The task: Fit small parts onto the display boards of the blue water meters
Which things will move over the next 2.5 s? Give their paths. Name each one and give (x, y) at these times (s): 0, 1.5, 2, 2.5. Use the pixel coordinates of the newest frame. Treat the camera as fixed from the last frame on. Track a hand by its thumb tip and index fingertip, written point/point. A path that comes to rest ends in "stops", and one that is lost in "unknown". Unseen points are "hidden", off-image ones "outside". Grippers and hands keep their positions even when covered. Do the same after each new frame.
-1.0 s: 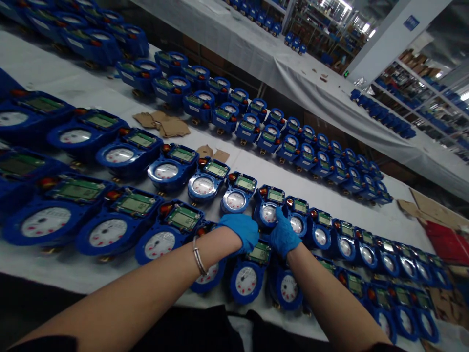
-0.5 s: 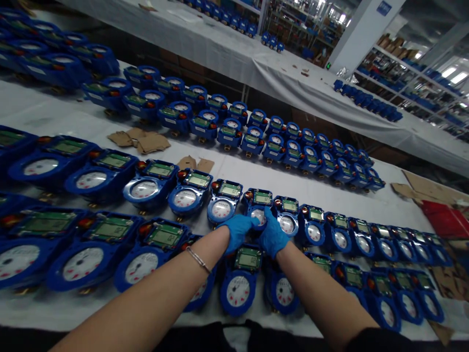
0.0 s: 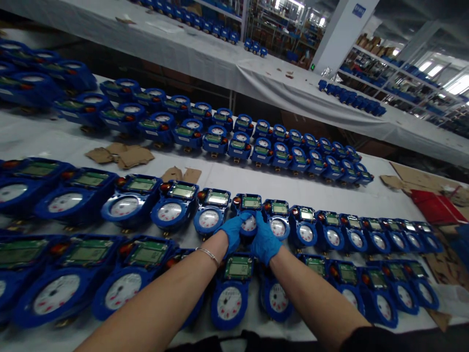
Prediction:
blue water meter with display board: (248, 215) hidden (210, 187) (225, 192)
right hand: (256, 214)/(243, 216) (243, 204)/(239, 210) (230, 225)/(233, 225) (262, 199)/(248, 206)

